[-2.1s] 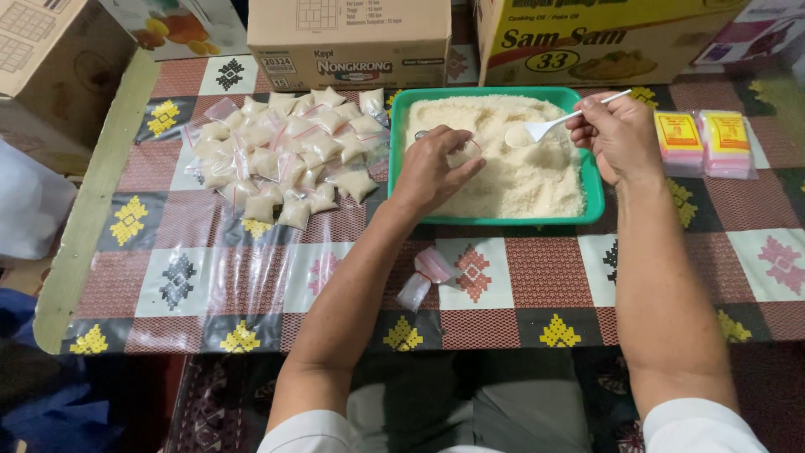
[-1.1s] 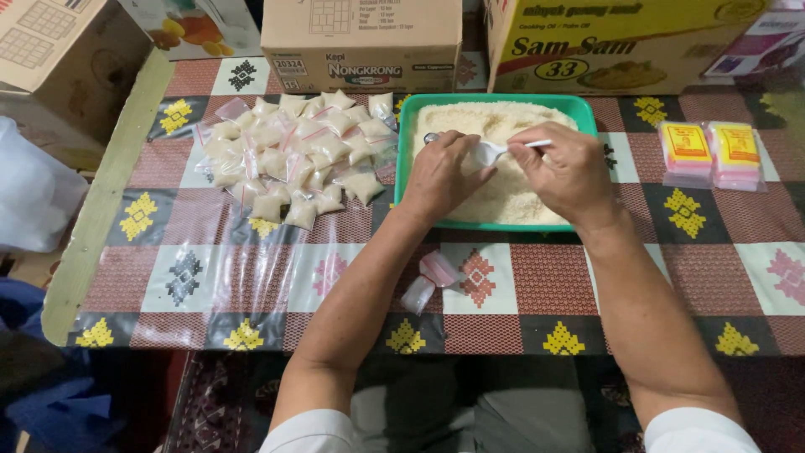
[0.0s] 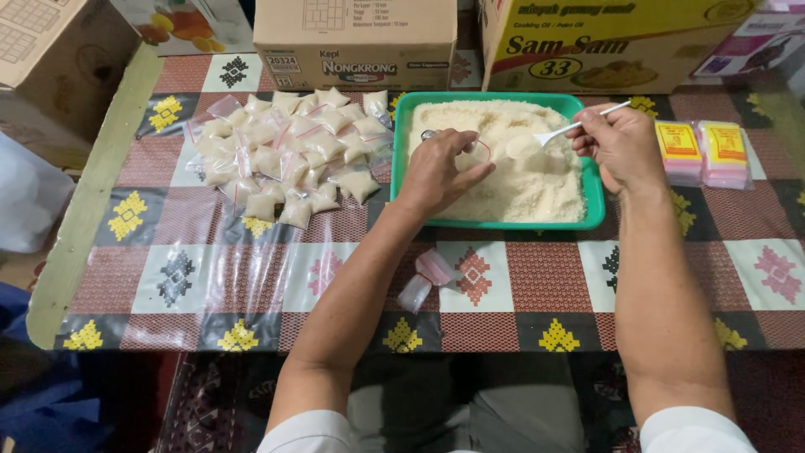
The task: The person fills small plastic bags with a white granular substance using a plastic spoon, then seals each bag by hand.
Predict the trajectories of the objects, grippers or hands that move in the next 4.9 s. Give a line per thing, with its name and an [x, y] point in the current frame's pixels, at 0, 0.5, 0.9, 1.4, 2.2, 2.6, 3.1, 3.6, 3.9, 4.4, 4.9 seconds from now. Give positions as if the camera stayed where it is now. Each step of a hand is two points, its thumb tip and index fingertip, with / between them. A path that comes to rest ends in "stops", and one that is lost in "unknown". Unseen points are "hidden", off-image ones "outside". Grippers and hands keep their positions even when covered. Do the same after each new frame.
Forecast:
white plastic spoon: [566, 128] [557, 124] [542, 134] [522, 141] [548, 125] [560, 120] [562, 143] [591, 129] stops
small clear zip bag: [473, 155] [477, 158] [482, 160] [480, 159] [473, 151] [469, 149] [471, 145] [493, 164] [496, 154] stops
left hand: [491, 166]/[476, 141] [495, 169]/[481, 140] [495, 172]/[483, 142] [495, 171]/[486, 139] [490, 162]/[477, 130] [485, 159]/[474, 129] [488, 160]/[475, 124] [504, 174]/[497, 109] [484, 142]/[478, 149] [492, 157]/[497, 153] [488, 149]/[493, 147]
right hand: [581, 114]/[576, 120] [574, 105]/[569, 114] [550, 115]/[548, 122] [523, 128]/[523, 129] [566, 118]/[561, 120] [577, 104]/[570, 116] [574, 125]/[573, 124] [515, 157]/[497, 149] [518, 145]/[515, 141] [508, 140]/[507, 137] [508, 144]/[499, 138]

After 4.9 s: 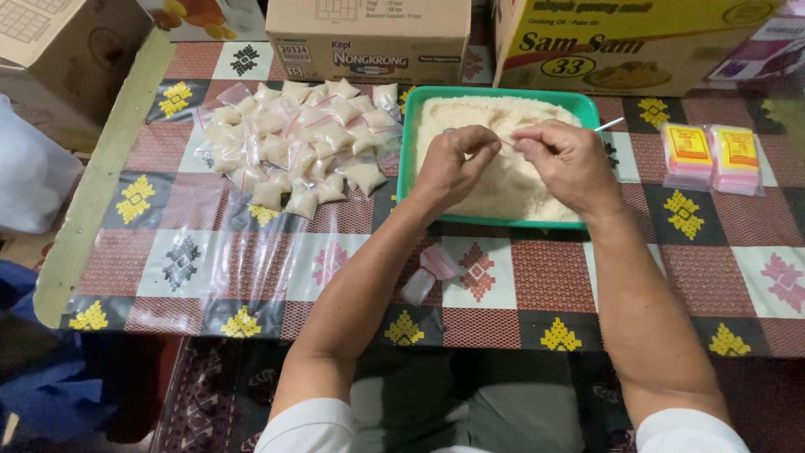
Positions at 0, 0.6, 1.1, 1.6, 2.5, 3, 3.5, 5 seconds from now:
small clear zip bag: [507, 151] [510, 134] [514, 134] [506, 150] [506, 149] [519, 135] [500, 131] [506, 151]
left hand: [498, 145]/[503, 143] [484, 127]/[478, 147] [506, 151]/[497, 123] [504, 140]/[507, 137] [499, 132]/[506, 127] [513, 149]/[498, 119] [500, 133]/[511, 125] [496, 135]/[499, 139]
right hand: [519, 140]/[509, 134] [532, 123]/[530, 125] [533, 120]/[530, 121] [515, 137]/[512, 131] [520, 129]/[515, 124] [542, 114]/[541, 111] [539, 116]/[535, 111] [518, 134]/[519, 132]

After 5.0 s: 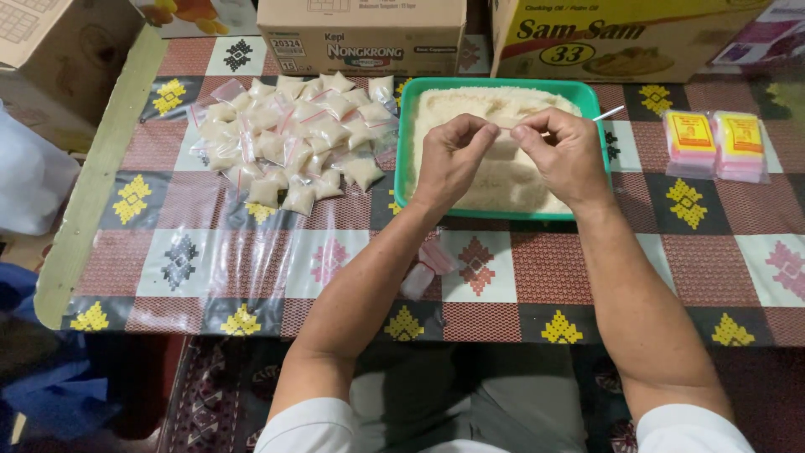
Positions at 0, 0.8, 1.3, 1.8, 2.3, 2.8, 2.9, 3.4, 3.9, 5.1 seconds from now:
bunch of empty zip bags: [428, 267] [428, 267] [428, 267] [428, 267] [428, 267] [427, 268] [432, 266] [454, 193] [461, 184] [448, 195]
left hand: [492, 127]/[496, 131] [510, 138]/[511, 135] [512, 137]/[509, 118] [493, 127]/[495, 129] [353, 83]/[355, 92] [441, 149]/[420, 162] [451, 164]/[434, 176] [457, 184]/[472, 165] [460, 174]/[479, 152] [467, 170]/[467, 187]
right hand: [515, 126]/[516, 124] [518, 124]/[520, 119] [515, 123]/[519, 121] [516, 125]/[513, 121] [516, 144]/[514, 145] [436, 258]/[455, 246] [434, 253]/[450, 247] [482, 169]/[471, 163] [485, 153]/[485, 144] [484, 154]/[488, 166]

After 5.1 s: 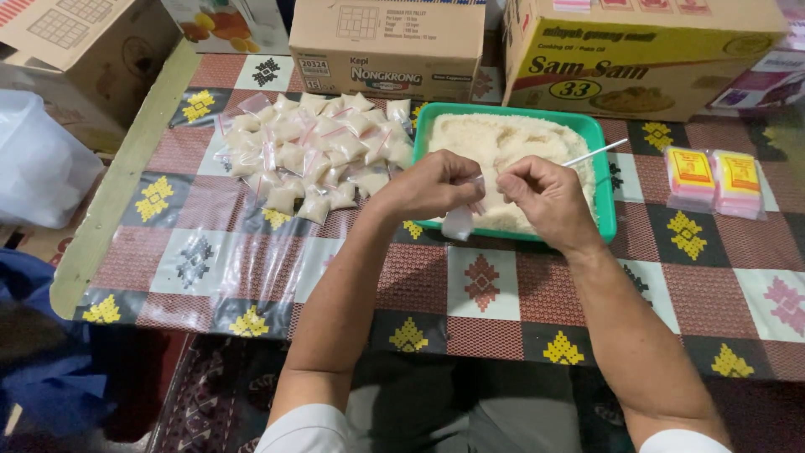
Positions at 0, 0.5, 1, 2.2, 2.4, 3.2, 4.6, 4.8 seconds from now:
small clear zip bag: hidden [564, 143] [532, 173] [513, 208] [503, 209] [503, 188] [478, 153] [481, 158]
bunch of empty zip bags: [464, 209] [442, 255] stops
left hand: [481, 189]/[480, 205] [458, 237]/[462, 248] [499, 199]/[485, 200] [518, 195]/[526, 182] [516, 200]/[525, 180] [515, 197]/[521, 175] [490, 162]/[488, 141] [494, 169]/[486, 138]
right hand: [499, 174]/[501, 185] [598, 123]/[600, 134] [538, 147]/[546, 162] [504, 186]/[508, 184] [504, 189]/[506, 187] [503, 195]/[499, 200] [630, 121]/[616, 143] [582, 135]/[581, 136]

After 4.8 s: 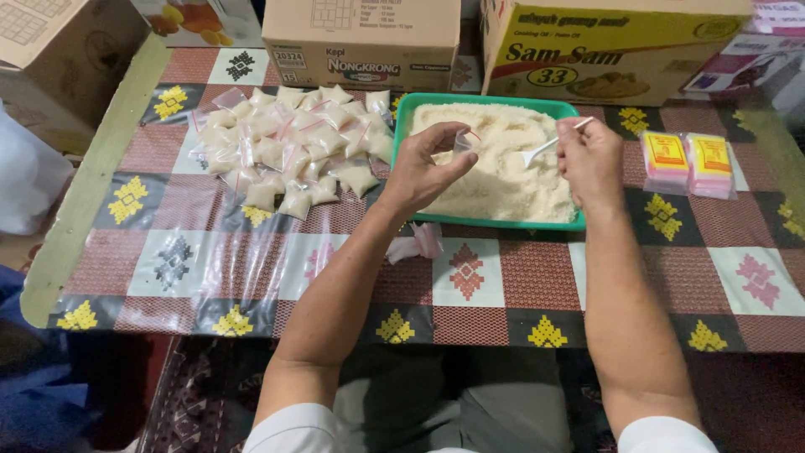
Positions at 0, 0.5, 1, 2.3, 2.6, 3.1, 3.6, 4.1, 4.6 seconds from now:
white plastic spoon: [553, 142] [549, 145] [561, 133] [527, 151] [553, 135] [502, 149] [513, 144] [552, 138] [552, 134]
small clear zip bag: [463, 148] [465, 154] [469, 161] [465, 157] [468, 159] [474, 167] [472, 160] [465, 151] [466, 155]
left hand: [476, 159]/[467, 128] [478, 169]/[470, 136] [480, 174]/[475, 144] [476, 169]/[468, 138] [478, 174]/[471, 142] [485, 179]/[479, 148] [482, 175]/[476, 139] [476, 162]/[465, 131] [479, 165]/[469, 137]
right hand: [562, 123]/[561, 124] [559, 132]/[550, 137] [592, 115]/[581, 121] [543, 138]/[533, 143] [583, 117]/[571, 123] [512, 135]/[509, 146] [524, 130]/[519, 136] [573, 123]/[561, 131] [584, 116]/[571, 122]

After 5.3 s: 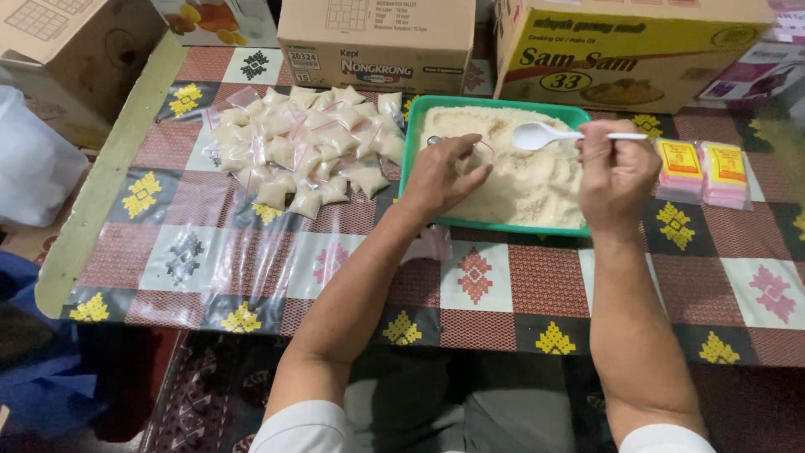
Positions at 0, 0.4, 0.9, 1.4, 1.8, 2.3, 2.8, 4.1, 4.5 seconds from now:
white plastic spoon: [572, 135] [591, 141] [561, 153] [587, 143] stops
small clear zip bag: [477, 157] [475, 137] [480, 144] [508, 156] [498, 157] [515, 152] [504, 158] [504, 166] [504, 168]
left hand: [488, 168]/[480, 136] [485, 144]/[485, 122] [493, 154]/[483, 127] [497, 151]/[499, 141] [480, 147]/[486, 143] [497, 163]/[500, 157] [496, 158]/[497, 151] [501, 151]/[504, 144] [503, 153]/[504, 150]
right hand: [590, 124]/[577, 135] [612, 125]/[600, 134] [621, 119]/[634, 104] [526, 151]/[516, 143] [513, 159]/[519, 160] [533, 138]/[532, 139] [520, 142]/[518, 147] [511, 146]/[508, 143] [512, 151]/[510, 148]

